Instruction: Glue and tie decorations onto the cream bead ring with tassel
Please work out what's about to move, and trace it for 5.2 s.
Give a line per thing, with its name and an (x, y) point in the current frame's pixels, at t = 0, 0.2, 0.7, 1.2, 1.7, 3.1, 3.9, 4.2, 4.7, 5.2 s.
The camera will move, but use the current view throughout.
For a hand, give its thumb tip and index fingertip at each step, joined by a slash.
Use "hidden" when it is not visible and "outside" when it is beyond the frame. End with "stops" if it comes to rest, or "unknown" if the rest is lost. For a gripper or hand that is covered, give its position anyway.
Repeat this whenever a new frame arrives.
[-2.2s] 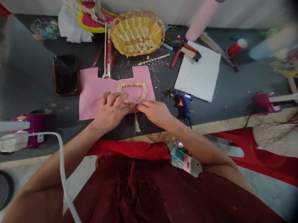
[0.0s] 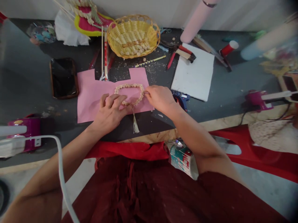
left hand: (123, 111)/(133, 108) (123, 111)/(133, 107) (123, 110)/(131, 107) (122, 110)/(133, 106) (123, 111)/(133, 106) (124, 111)/(132, 107) (122, 110)/(133, 106) (125, 113)/(131, 105) (139, 136)/(140, 137) (133, 134)/(139, 138)
right hand: (148, 94)/(147, 94) (147, 93)/(146, 95) (157, 83)/(154, 87) (151, 85)/(150, 87) (147, 91)/(147, 94) (147, 94)/(146, 96) (150, 85)/(148, 86) (152, 111)/(149, 113) (142, 138)/(138, 139) (142, 143)/(132, 138)

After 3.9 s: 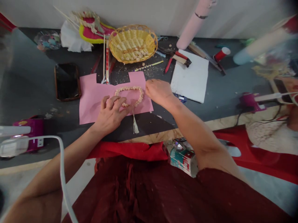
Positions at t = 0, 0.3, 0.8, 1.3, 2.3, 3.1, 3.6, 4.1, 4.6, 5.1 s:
left hand: (122, 111)/(133, 107) (125, 114)/(132, 106) (138, 135)/(140, 136) (134, 132)/(139, 136) (130, 121)/(133, 110) (131, 121)/(128, 115) (124, 116)/(127, 112) (121, 116)/(127, 111) (122, 115)/(126, 110) (124, 114)/(134, 107)
right hand: (149, 87)/(147, 88) (151, 111)/(148, 113) (142, 136)/(138, 137) (141, 141)/(132, 136) (146, 103)/(144, 106) (133, 94)/(132, 95) (135, 103)/(134, 105) (134, 105)/(134, 107) (139, 103)/(135, 102) (142, 113)/(137, 112)

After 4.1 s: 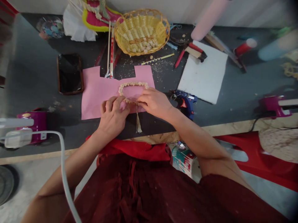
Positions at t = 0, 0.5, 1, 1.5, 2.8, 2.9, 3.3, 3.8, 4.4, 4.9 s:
left hand: (125, 114)/(131, 109) (125, 113)/(130, 107) (128, 111)/(138, 105) (127, 111)/(138, 105) (158, 137)/(165, 126) (157, 137)/(161, 129) (153, 154)/(149, 149) (141, 152)/(143, 153) (120, 138)/(124, 127) (120, 126)/(120, 112)
right hand: (138, 103)/(139, 104) (143, 101)/(139, 99) (147, 112)/(141, 110) (148, 112)/(143, 112) (162, 135)/(159, 140) (160, 137)/(155, 140) (157, 152)/(149, 151) (146, 147)/(147, 153) (141, 147)/(143, 151) (139, 137)/(135, 129)

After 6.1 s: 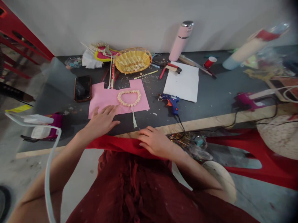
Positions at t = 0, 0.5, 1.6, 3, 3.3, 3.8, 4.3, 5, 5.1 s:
left hand: (118, 119)/(119, 105) (117, 108)/(115, 88) (120, 101)/(118, 84) (117, 97)/(120, 90) (115, 98)/(119, 91) (115, 99)/(120, 93) (111, 88)/(114, 83) (107, 70)/(105, 65) unknown
right hand: (140, 142)/(138, 139) (145, 102)/(141, 91) (137, 100)/(132, 88) unknown

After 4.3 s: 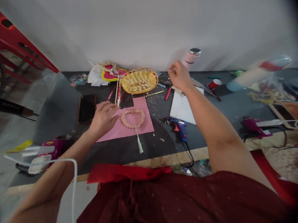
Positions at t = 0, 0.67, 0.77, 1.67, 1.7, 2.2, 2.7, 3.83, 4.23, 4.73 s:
thin wooden stick: (117, 90) (114, 87) (114, 90) (105, 133) (104, 133) (108, 140) (113, 143) (110, 133) (110, 136) (114, 145)
red and white handled shears: (173, 85) (173, 85) (173, 85) (173, 85) (173, 85) (173, 85) (173, 85) (173, 85) (182, 80) (191, 128)
left hand: (119, 114)/(121, 108) (114, 90)/(112, 86) unknown
right hand: (169, 71)/(167, 70) (191, 124)/(187, 121) (192, 127)/(188, 124) (188, 138)/(182, 132) (188, 139)/(182, 133) (185, 147)/(181, 136) (185, 145)/(182, 136) (172, 90)/(173, 87) (182, 86)/(184, 87) (184, 138)/(186, 136)

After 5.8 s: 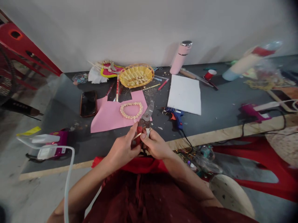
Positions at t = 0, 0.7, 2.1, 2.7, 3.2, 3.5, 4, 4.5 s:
thin wooden stick: (128, 144) (111, 124) (119, 144) (133, 147) (122, 145) (121, 144) (139, 141) hidden
red and white handled shears: (145, 124) (154, 123) (150, 117) (151, 127) (142, 126) (139, 125) (158, 123) (166, 122)
blue hot glue gun: (176, 115) (176, 115) (176, 115) (176, 115) (175, 114) (189, 97) (183, 99) (183, 99)
left hand: (137, 145)/(138, 123) (125, 116)/(127, 113) (133, 147)/(135, 130) (146, 145)/(147, 131) (135, 143)/(137, 132) (135, 141)/(135, 130) (155, 141)/(154, 128) unknown
right hand: (141, 133)/(142, 137) (148, 137)/(153, 135) (146, 126)/(149, 128) (156, 139)/(152, 138) (177, 120)/(180, 122) (190, 104)/(192, 105) (167, 137)/(159, 133) (166, 145)/(165, 135)

